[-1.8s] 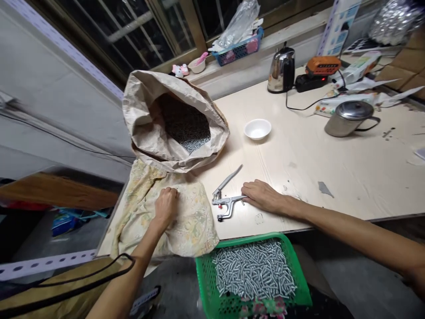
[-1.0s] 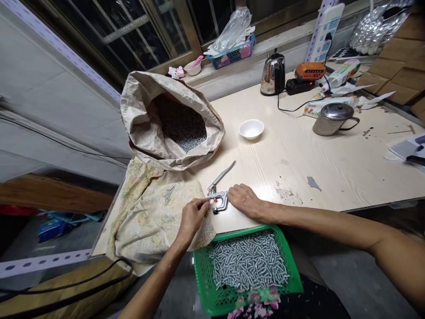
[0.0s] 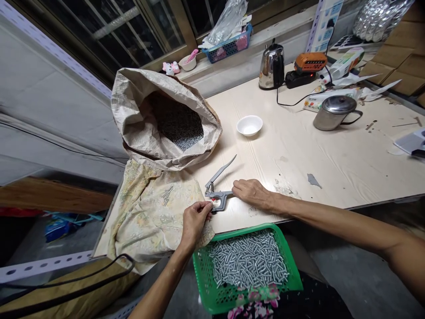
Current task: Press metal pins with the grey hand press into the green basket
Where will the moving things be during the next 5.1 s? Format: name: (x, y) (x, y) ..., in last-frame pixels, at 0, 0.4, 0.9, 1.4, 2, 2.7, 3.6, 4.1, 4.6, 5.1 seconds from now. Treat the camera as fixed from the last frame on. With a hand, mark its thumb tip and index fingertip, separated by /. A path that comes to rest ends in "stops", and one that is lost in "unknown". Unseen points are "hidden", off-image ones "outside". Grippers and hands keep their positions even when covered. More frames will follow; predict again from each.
grey hand press: (220, 194) (219, 195) (221, 195) (221, 193) (228, 188) (223, 193) (220, 189) stops
small metal pin: (212, 203) (214, 203) (215, 205) hidden hidden hidden (210, 193) hidden hidden hidden
left hand: (214, 203)/(213, 205) (218, 203)/(214, 208) (222, 204)/(215, 210) (222, 200)/(217, 195) (233, 189)/(233, 184) (213, 201)/(209, 206) (210, 198)/(208, 199) (205, 218)/(205, 220) (169, 192)/(170, 195) (197, 198)/(200, 199)
right hand: (236, 189)/(238, 194) (236, 190)/(237, 195) (236, 199)/(226, 172) (238, 197)/(233, 181) (237, 187)/(238, 181) (239, 167)/(240, 171) (240, 166)/(241, 170) (242, 167)/(241, 173) (242, 167)/(241, 173) (236, 174)/(236, 173)

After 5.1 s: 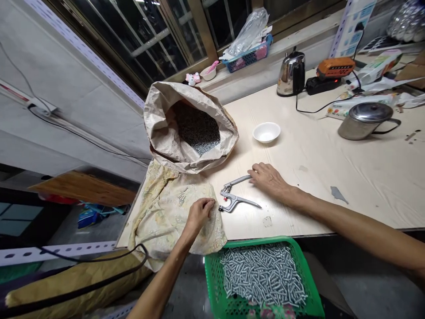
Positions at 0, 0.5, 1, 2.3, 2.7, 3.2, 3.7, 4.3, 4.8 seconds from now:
grey hand press: (234, 197) (234, 196) (233, 196) (236, 199) (236, 199) (245, 195) (237, 194) stops
small metal pin: (215, 203) (223, 204) (226, 204) (230, 210) (231, 209) (229, 208) (228, 208) (231, 207) (225, 204)
left hand: (212, 201)/(214, 202) (222, 203)/(223, 206) (226, 203)/(226, 206) (236, 209)/(230, 214) (231, 206)/(228, 211) (251, 196)/(249, 191) (256, 203)/(261, 201) (231, 206)/(228, 212) (226, 204)/(226, 212)
right hand: (251, 180)/(251, 179) (252, 196)/(251, 202) (251, 197)/(251, 202) (253, 203)/(243, 178) (253, 201)/(248, 185) (254, 195)/(256, 193) (256, 177)/(255, 177) (256, 172)/(256, 176) (255, 173)/(255, 179)

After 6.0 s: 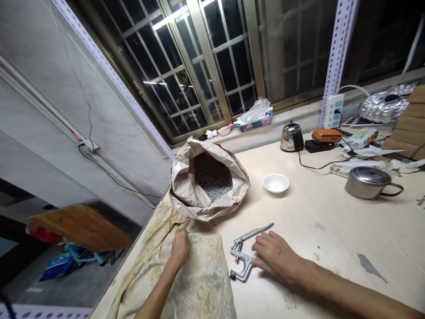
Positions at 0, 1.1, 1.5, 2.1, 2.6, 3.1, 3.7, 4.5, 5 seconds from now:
grey hand press: (246, 254) (248, 250) (248, 250) (249, 251) (248, 254) (250, 254) (251, 256) (261, 254) (250, 252)
small metal pin: hidden (214, 252) (222, 255) (232, 260) (240, 264) (243, 268) (243, 269) hidden hidden
left hand: (189, 235)/(193, 236) (220, 252)/(212, 251) unknown
right hand: (254, 256)/(255, 249) (212, 244)/(215, 246) (200, 239)/(202, 242) (263, 258)/(263, 260) (265, 255)/(264, 262) (265, 256)/(264, 260) (267, 263)/(257, 231) (271, 249)/(273, 248) (268, 234)/(258, 225)

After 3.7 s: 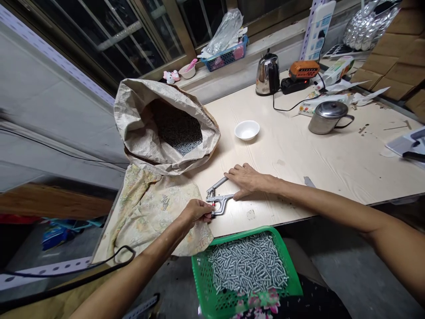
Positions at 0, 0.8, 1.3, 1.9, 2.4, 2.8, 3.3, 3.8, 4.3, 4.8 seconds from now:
grey hand press: (220, 197) (229, 194) (219, 194) (224, 197) (223, 197) (220, 198) (219, 198) (221, 198) (221, 202) (223, 202)
small metal pin: (214, 207) hidden hidden (219, 210) (198, 223) hidden hidden hidden hidden hidden
small metal pin: hidden hidden hidden hidden hidden hidden (212, 208) (216, 209) (217, 214) (218, 215)
left hand: (219, 207)/(213, 211) (235, 192)/(234, 189) (243, 207)/(243, 197) (216, 210)/(215, 214) (196, 226)/(195, 232) (178, 219)/(179, 224) (214, 208)/(214, 208) (219, 208)/(216, 215) (223, 214)/(215, 222) (223, 214)/(215, 224)
right hand: (234, 199)/(226, 178) (238, 189)/(239, 188) (235, 178)/(226, 173) (231, 173)/(230, 177) (232, 173)/(231, 177) (226, 193)/(230, 193) (229, 196)/(231, 199) (230, 195)/(232, 199) (231, 199)/(234, 204) (237, 208)/(224, 182)

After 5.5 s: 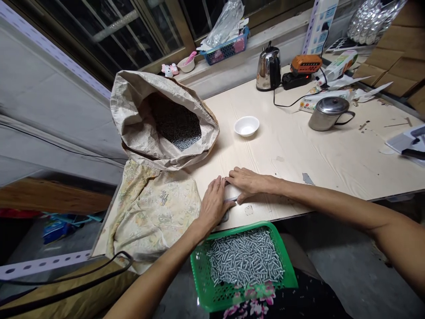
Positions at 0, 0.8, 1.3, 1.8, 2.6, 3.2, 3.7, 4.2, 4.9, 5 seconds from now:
left hand: (233, 201)/(227, 184) (236, 200)/(242, 199) (215, 206)/(209, 212) (206, 200)/(207, 199) (164, 197)/(167, 199) (165, 196)/(167, 197) (211, 207)/(211, 208) (216, 206)/(215, 210) (220, 207)/(215, 213) (219, 207)/(215, 213)
right hand: (237, 201)/(231, 184) (235, 172)/(237, 175) (234, 170)/(235, 174) (234, 171)/(236, 175) (235, 170)/(235, 176) (233, 171)/(233, 174) (236, 195)/(235, 202) (236, 193)/(234, 200) (237, 203)/(226, 176) (236, 202)/(226, 177)

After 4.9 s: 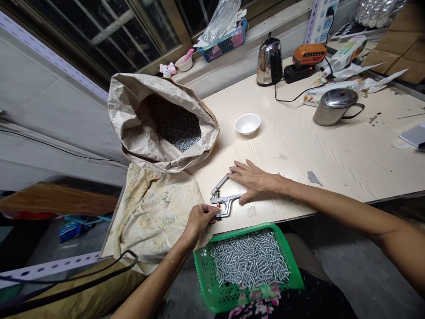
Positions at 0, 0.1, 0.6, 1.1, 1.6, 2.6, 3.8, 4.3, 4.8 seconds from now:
grey hand press: (224, 197) (224, 196) (231, 202) (230, 196) (225, 197) (223, 201) (222, 201) (223, 206) (224, 207)
small metal pin: hidden hidden hidden hidden hidden hidden (214, 211) (216, 219) (216, 221)
left hand: (222, 208)/(218, 214) (222, 207)/(218, 214) (238, 203)/(235, 183) (236, 196)/(234, 196) (231, 208)/(231, 204) (164, 206)/(164, 210) (216, 210)/(215, 214) (222, 218)/(215, 223) (222, 220)/(214, 226)
right hand: (240, 204)/(228, 176) (239, 202)/(228, 177) (238, 200)/(234, 187) (238, 193)/(241, 192) (238, 174)/(239, 177) (239, 174)/(237, 177) (238, 168)/(236, 173) (237, 182)/(237, 180) (243, 213)/(235, 185)

